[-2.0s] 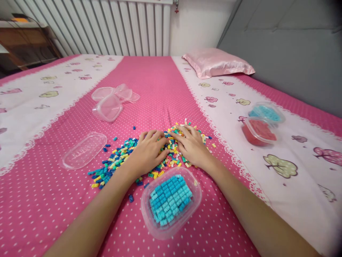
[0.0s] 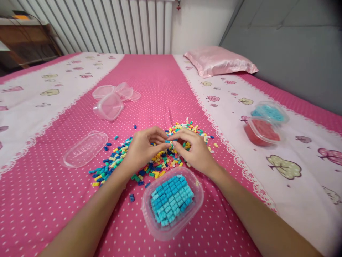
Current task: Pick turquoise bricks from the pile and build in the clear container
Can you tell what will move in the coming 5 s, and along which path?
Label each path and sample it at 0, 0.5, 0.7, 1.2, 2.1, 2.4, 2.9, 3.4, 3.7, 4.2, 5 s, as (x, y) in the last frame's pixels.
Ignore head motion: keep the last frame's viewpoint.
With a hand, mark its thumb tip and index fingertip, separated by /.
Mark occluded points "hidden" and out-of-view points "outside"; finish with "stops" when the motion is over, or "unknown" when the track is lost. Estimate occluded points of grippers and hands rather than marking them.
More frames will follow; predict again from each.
small turquoise brick: (168, 141) (169, 146) (170, 149) hidden hidden hidden hidden hidden hidden hidden hidden
left hand: (175, 146)/(166, 139) (172, 150)/(166, 148) (172, 153)/(167, 149) (167, 141)/(161, 140) (167, 142)/(163, 141) stops
right hand: (174, 141)/(167, 142) (172, 146)/(169, 144) (173, 148)/(170, 148) (168, 200)/(166, 205) (167, 211)/(166, 214) (164, 209)/(165, 214) (167, 211)/(167, 214) (174, 193)/(168, 205) (177, 197)/(172, 208) (177, 203)/(169, 214) (171, 208)/(160, 214)

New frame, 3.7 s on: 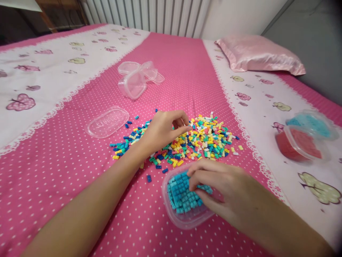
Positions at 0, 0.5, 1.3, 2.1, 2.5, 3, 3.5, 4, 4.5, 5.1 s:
left hand: (192, 129)/(188, 128) (192, 129)/(188, 128) (191, 130)/(188, 129) (191, 129)/(188, 129) (191, 129)/(188, 129) (191, 130)/(187, 129) (190, 129)/(188, 129) (186, 127)/(187, 127) (191, 135)/(193, 129) (190, 136)/(191, 132)
right hand: (197, 187)/(193, 196) (197, 192)/(188, 201) (188, 195)/(178, 198) (177, 201)/(180, 202) (177, 201)/(181, 202) (177, 198)/(181, 201) (179, 197)/(184, 201) (208, 131)/(203, 125) (195, 137)/(192, 127) (193, 137)/(191, 128)

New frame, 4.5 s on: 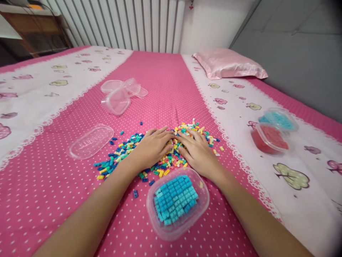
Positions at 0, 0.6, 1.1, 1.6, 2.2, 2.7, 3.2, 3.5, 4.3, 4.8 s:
small turquoise brick: hidden hidden (183, 131) (180, 146) (178, 187) hidden hidden hidden hidden hidden
left hand: (174, 145)/(177, 138) (175, 146)/(175, 142) (175, 147)/(174, 141) (174, 145)/(172, 139) (173, 145)/(171, 140) (173, 145)/(171, 140) (173, 145)/(172, 140) (173, 146)/(171, 140) (172, 146)/(169, 145) (170, 139)/(175, 134)
right hand: (179, 147)/(176, 137) (178, 147)/(175, 138) (184, 141)/(180, 135) (183, 148)/(178, 149) (182, 191)/(177, 194) (180, 201)/(178, 206) (183, 200)/(178, 204) (181, 200)/(177, 203) (189, 141)/(190, 143) (187, 143)/(188, 144)

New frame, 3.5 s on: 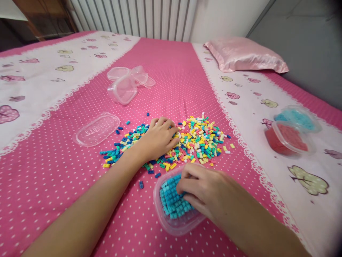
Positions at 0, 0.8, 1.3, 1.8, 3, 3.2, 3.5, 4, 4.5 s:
left hand: (181, 139)/(178, 133) (180, 138)/(175, 137) (178, 131)/(184, 126) (190, 141)/(186, 130) (183, 132)/(182, 133) (182, 133)/(181, 134) (181, 133)/(181, 135) (181, 134)/(181, 135) (176, 130)/(176, 132)
right hand: (187, 194)/(184, 197) (199, 135)/(200, 137) (197, 136)/(198, 137) (190, 141)/(187, 136) (191, 190)/(192, 192) (190, 192)/(191, 191) (194, 190)/(193, 191) (190, 189)/(189, 188) (185, 187)/(190, 191)

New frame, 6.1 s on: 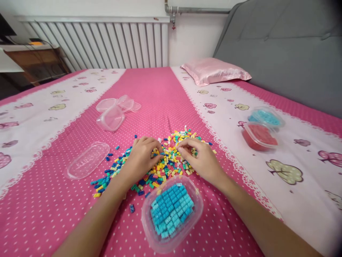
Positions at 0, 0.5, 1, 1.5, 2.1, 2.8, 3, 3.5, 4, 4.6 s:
small turquoise brick: (162, 154) (171, 162) hidden hidden hidden hidden hidden hidden hidden hidden
left hand: (163, 155)/(161, 153) (167, 155)/(164, 154) (158, 158)/(158, 157) (156, 154)/(156, 154) (154, 156)/(155, 153) (153, 151)/(154, 152) (154, 153)/(155, 153) stops
right hand: (179, 148)/(177, 151) (174, 161)/(173, 161) (185, 194)/(183, 201) (180, 192)/(185, 198) (180, 186)/(181, 196) (178, 190)/(186, 199) (179, 192)/(185, 199) (179, 187)/(185, 198) (180, 184)/(182, 195) (174, 194)/(178, 202)

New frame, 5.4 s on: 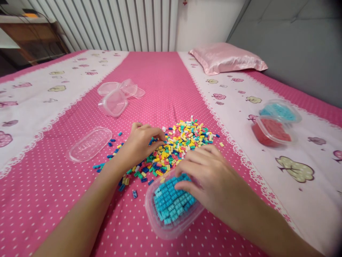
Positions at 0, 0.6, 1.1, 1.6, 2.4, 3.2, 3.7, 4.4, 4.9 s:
small turquoise brick: hidden (178, 154) (180, 163) hidden hidden hidden hidden hidden hidden
left hand: (164, 143)/(163, 141) (180, 157)/(179, 150) (183, 167)/(183, 151) (179, 166)/(180, 146) (180, 172)/(179, 154) (180, 177)/(180, 156) (181, 175)/(180, 155) stops
right hand: (175, 180)/(178, 179) (182, 158)/(181, 160) (185, 163)/(180, 164) (195, 167)/(199, 187) (197, 167)/(196, 184) (194, 165)/(195, 182) (200, 168)/(199, 181) (200, 171)/(197, 182) (196, 168)/(194, 181)

